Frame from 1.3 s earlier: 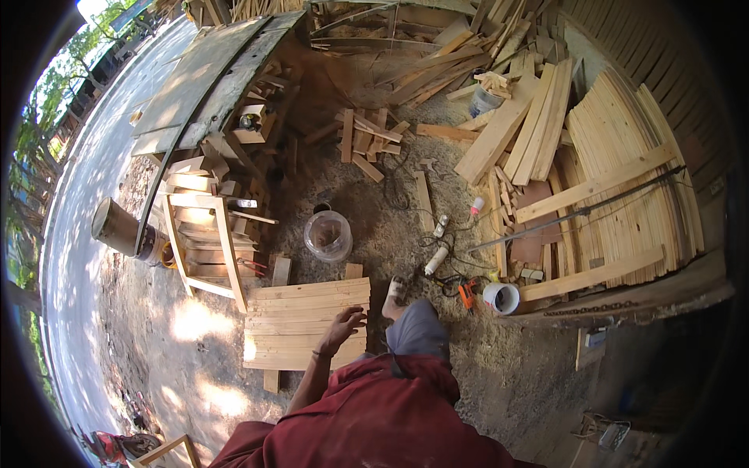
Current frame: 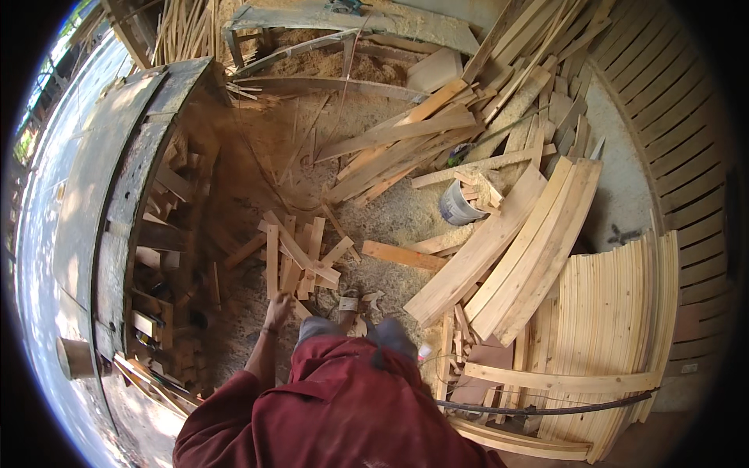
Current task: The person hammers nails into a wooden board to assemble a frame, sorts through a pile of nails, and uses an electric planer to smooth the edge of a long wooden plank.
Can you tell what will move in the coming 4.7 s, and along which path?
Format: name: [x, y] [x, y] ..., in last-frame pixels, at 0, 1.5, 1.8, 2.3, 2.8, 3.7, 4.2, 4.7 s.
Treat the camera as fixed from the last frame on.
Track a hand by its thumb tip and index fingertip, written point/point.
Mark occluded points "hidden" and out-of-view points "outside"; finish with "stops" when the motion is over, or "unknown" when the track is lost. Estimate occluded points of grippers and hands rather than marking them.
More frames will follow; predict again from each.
long wooden plank: [398, 133] [399, 120] [365, 112] [341, 121] [334, 103] [337, 28] [325, 18] [306, 29]
left hand: [290, 295]/[292, 294] [373, 142]/[367, 152] [361, 102]/[363, 116] [344, 93]/[354, 94] [316, 93]/[320, 94] [331, 27]/[332, 31] [335, 3]/[331, 9] [313, 14]/[313, 19]
right hand: [426, 369]/[425, 369] [450, 103]/[452, 107] [412, 69]/[407, 69] [388, 50]/[383, 41] [358, 23]/[351, 12] outside [411, 1]/[409, 8] [380, 16]/[380, 23]

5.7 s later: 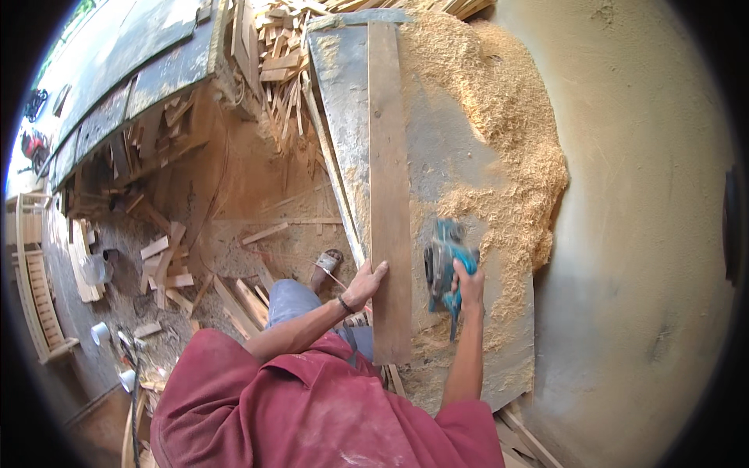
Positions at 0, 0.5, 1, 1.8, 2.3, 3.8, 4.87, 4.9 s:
long wooden plank: [390, 187] [378, 196] [380, 197] [385, 207] [386, 207] [385, 168] stops
teal electric planer: [447, 267] [449, 380] [419, 366] [404, 359] [404, 355] [406, 326] [406, 261] [406, 257]
red power cord: [332, 278] [332, 278] [332, 278] [332, 278] [332, 278] [332, 278] [361, 339] [361, 338]
left hand: [385, 263]/[383, 257] [392, 256]/[363, 234] [404, 274]/[376, 246] [375, 264]/[380, 245] [375, 264]/[381, 246] [373, 368]/[383, 348] [322, 330]/[320, 325] [321, 330]/[319, 325]
right hand: [456, 262]/[457, 271] [450, 382]/[447, 390] [414, 380]/[414, 380] [396, 376]/[401, 375] [397, 371]/[402, 371] [400, 338]/[403, 343] [400, 264]/[402, 268] [400, 260]/[402, 264]

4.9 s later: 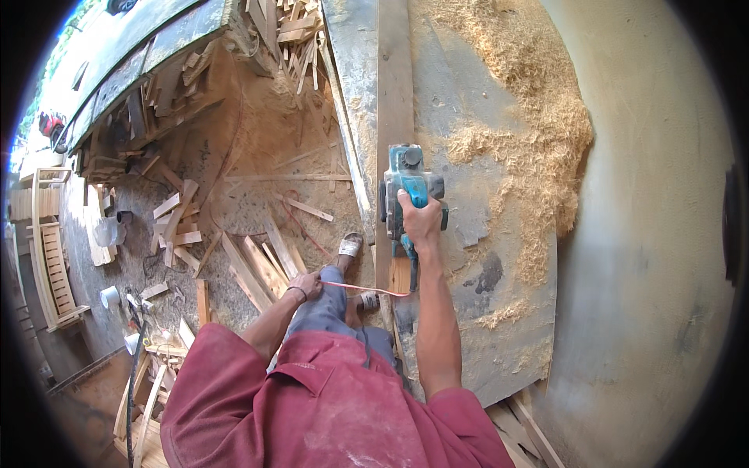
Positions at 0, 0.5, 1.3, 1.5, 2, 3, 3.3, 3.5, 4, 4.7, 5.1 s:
teal electric planer: [411, 191] [410, 137] [412, 68] [412, 51] [405, 5] outside outside outside [420, 47] [437, 255] [402, 309]
red power cord: [357, 288] [353, 231] [371, 95] [371, 82] [367, 45] [369, 8] [367, 3] [369, 7] [366, 71] [347, 321] [347, 327]
left hand: [319, 284]/[318, 279] [310, 227]/[309, 225] [353, 69]/[339, 58] [355, 58]/[342, 45] [354, 38]/[343, 25] [355, 50]/[346, 28] [357, 52]/[346, 28] [361, 53]/[349, 31] [355, 41]/[345, 29] [286, 301]/[282, 299] [290, 289]/[288, 284]
right hand: [403, 192]/[407, 201] [403, 134]/[405, 146] [407, 61]/[408, 74] [407, 45]/[409, 58] outside/[405, 9] outside outside outside [437, 36]/[436, 48] [444, 262]/[441, 277] [396, 324]/[399, 331]

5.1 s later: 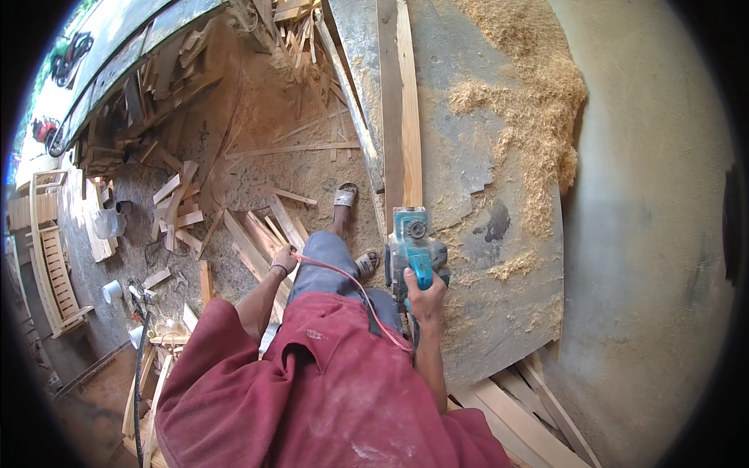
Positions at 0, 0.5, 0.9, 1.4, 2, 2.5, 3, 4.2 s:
teal electric planer: [414, 254] [402, 258] [403, 250] [403, 239] [401, 208] [401, 169] [397, 126] [392, 31]
red power cord: [357, 284] [352, 279] [357, 278] [358, 274] [353, 265] [349, 252] [346, 237] [353, 187]
left hand: [296, 256]/[293, 251] [284, 264]/[286, 263] [288, 273]/[289, 271] [289, 268]/[291, 265] [288, 264]/[289, 263] [288, 260]/[290, 257] [287, 252]/[289, 247] [282, 163]/[279, 164]
right hand: [409, 268]/[413, 278] [391, 275]/[399, 278] [390, 267]/[397, 271] [392, 258]/[399, 262] [390, 224]/[398, 231] [392, 175]/[399, 184] [390, 121]/[397, 133] [383, 22]/[389, 35]

